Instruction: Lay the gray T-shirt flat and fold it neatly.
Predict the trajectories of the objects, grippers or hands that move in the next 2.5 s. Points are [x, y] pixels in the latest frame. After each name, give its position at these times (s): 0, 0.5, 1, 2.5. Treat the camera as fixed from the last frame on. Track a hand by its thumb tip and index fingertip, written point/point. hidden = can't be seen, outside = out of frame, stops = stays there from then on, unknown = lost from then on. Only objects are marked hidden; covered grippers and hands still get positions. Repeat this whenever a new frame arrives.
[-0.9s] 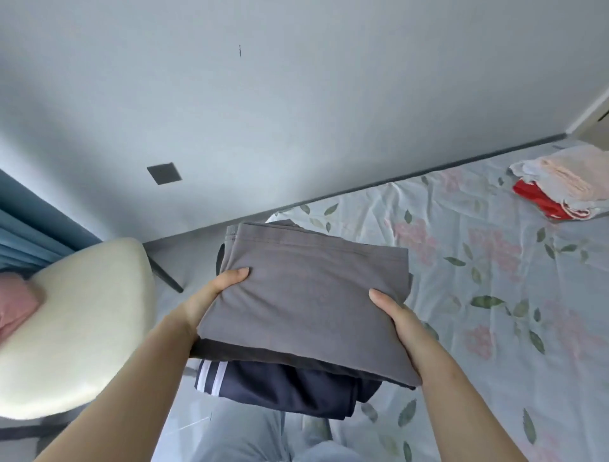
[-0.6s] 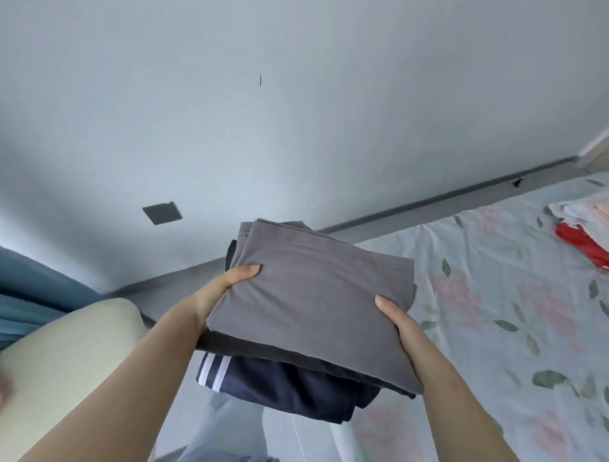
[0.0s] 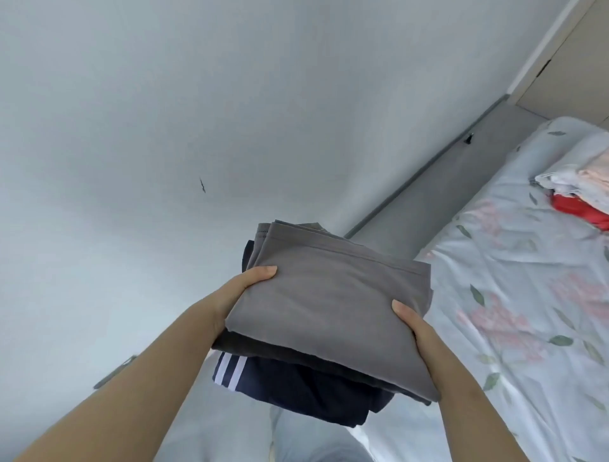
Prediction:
stack of folded gray and navy clothes: [325, 319] [384, 205] [459, 191] [570, 267]
left hand: [278, 274]/[286, 286] [366, 151]/[361, 175] [477, 139]/[462, 161] outside/[581, 257]
right hand: [390, 305]/[379, 305] [438, 211]/[425, 225] [506, 217]/[485, 231] [559, 288]/[546, 300]

